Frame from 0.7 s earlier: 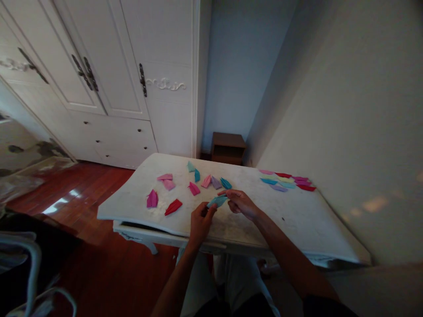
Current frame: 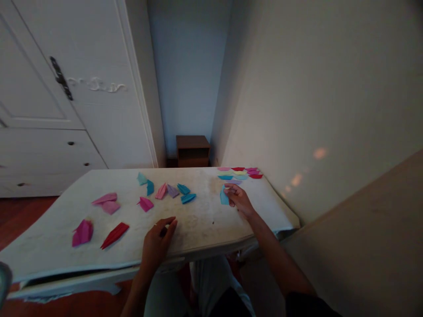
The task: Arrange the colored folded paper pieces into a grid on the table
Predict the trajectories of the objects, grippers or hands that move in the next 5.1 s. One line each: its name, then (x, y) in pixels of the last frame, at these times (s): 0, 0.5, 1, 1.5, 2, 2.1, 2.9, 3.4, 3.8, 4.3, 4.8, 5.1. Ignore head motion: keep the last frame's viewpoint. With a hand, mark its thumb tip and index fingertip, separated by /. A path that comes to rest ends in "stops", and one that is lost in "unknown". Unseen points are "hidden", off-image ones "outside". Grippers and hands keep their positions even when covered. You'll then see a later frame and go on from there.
mint green paper plane: (225, 196) (268, 194) (270, 188) stops
blue paper boat: (150, 188) (150, 188) (150, 188) (150, 188) (151, 189) (150, 188) (172, 165) (248, 169) (255, 182) stops
left hand: (176, 222)/(175, 220) (179, 222)/(175, 219) (178, 221)/(174, 219) (173, 214)/(171, 214) (151, 190)/(146, 193) (151, 193)/(146, 191) (168, 171)/(169, 169) (243, 169)/(242, 170) (251, 180)/(250, 181) (257, 184)/(255, 185) (258, 179)/(259, 177) (265, 188)/(267, 189)
right hand: (225, 190)/(224, 188) (267, 189)/(265, 189) (273, 185)/(270, 185) (243, 200)/(240, 203) (242, 206)/(240, 207) (243, 206)/(240, 206) (242, 205)/(239, 207) (242, 203)/(238, 206) (243, 201)/(239, 206) stops

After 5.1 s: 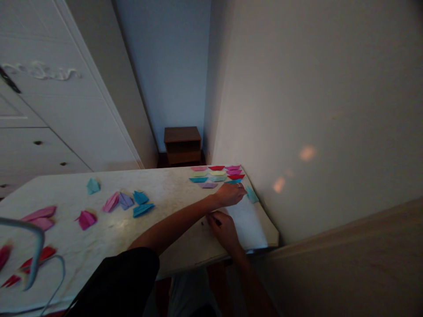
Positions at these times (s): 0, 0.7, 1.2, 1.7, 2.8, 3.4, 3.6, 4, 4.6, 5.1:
blue paper plane: (143, 210) (143, 210) (143, 210) (142, 212) (189, 203) (237, 204) (242, 201) (237, 198) stops
left hand: (243, 195)/(245, 195) (199, 206)/(205, 199) (145, 248)/(154, 243) (112, 256)/(125, 247) (110, 252)/(122, 242) (115, 252)/(123, 241) (116, 252)/(123, 241) (116, 251)/(123, 241) (118, 251)/(126, 242) (120, 250)/(127, 243)
right hand: (209, 216)/(207, 223) (206, 218)/(205, 220) (201, 215)/(201, 216) (144, 215)/(152, 207) (195, 210)/(201, 204) (243, 194)/(245, 201) (244, 191)/(245, 195) (236, 190)/(237, 188) (236, 203)/(243, 190) (233, 200)/(242, 186)

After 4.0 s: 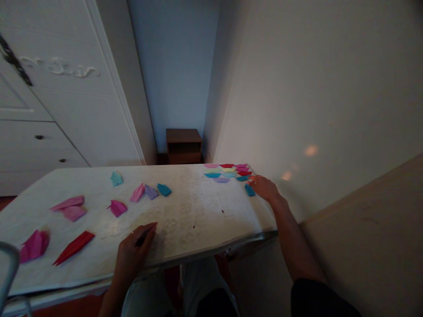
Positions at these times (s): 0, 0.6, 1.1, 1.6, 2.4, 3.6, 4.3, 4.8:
left hand: (155, 231)/(156, 225) (158, 230)/(160, 226) (159, 230)/(160, 226) (160, 230)/(160, 225) (160, 230)/(161, 225) (127, 227)/(131, 223) (66, 259)/(61, 260) (58, 265)/(67, 261)
right hand: (249, 183)/(248, 181) (247, 195)/(252, 184) (245, 192)/(251, 181) (238, 197)/(243, 189) (237, 193)/(243, 185) (216, 210)/(214, 212) (216, 214)/(217, 212) (215, 215)/(218, 212)

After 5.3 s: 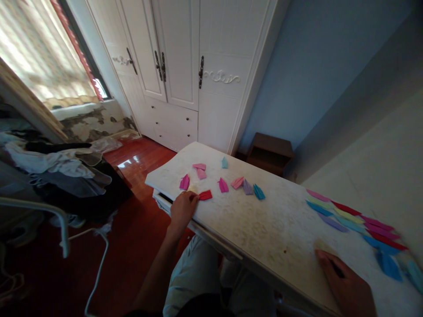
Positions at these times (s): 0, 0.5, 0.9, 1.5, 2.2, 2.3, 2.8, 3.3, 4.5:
red paper plane: (205, 195) (203, 199) (215, 198) (246, 206) (354, 238) (352, 238) (357, 247) (363, 248) (362, 247)
left hand: (197, 195)/(197, 198) (194, 196)/(195, 197) (204, 198)/(204, 201) (237, 202)/(237, 202) (352, 223)/(341, 216) (356, 225)/(347, 220) (363, 236)/(360, 237) (369, 255)/(369, 249) (340, 226)/(335, 221)
right hand: (319, 256)/(317, 253) (320, 256)/(317, 253) (320, 255)/(317, 253) (322, 255)/(314, 251) (322, 255)/(310, 250) (322, 255)/(311, 251) (325, 257)/(316, 255) (320, 255)/(318, 264) (328, 257)/(319, 256)

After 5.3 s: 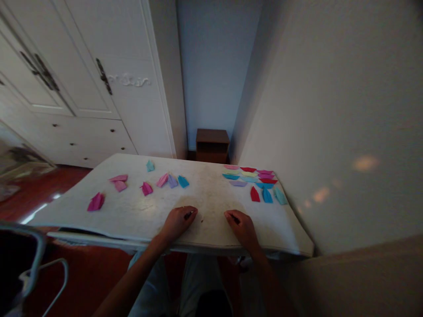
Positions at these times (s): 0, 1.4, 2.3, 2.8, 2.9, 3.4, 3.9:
blue paper plane: (183, 181) (207, 187) (242, 195) stops
left hand: (196, 212)/(198, 213) (171, 213)/(175, 214) (174, 213)/(176, 213) stops
right hand: (227, 214)/(224, 215) (201, 191)/(208, 184) (237, 200)/(246, 194) (233, 203)/(241, 197) (234, 203)/(242, 197) (236, 205)/(240, 198) (223, 214)/(222, 214)

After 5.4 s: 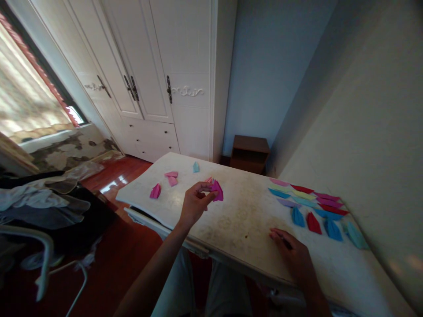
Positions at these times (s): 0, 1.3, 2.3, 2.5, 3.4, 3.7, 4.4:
magenta paper plane: (217, 191) (284, 209) stops
left hand: (218, 193)/(213, 188) (283, 205)/(279, 200) (285, 215)/(287, 211) (287, 216)/(286, 212) (286, 216)/(287, 210) (286, 217)/(286, 209) (262, 224)/(265, 220)
right hand: (273, 234)/(270, 232) (275, 232)/(268, 230) (293, 228)/(293, 218) (294, 229)/(294, 218) (294, 228)/(296, 217) (296, 229)/(296, 218) (290, 228)/(283, 220)

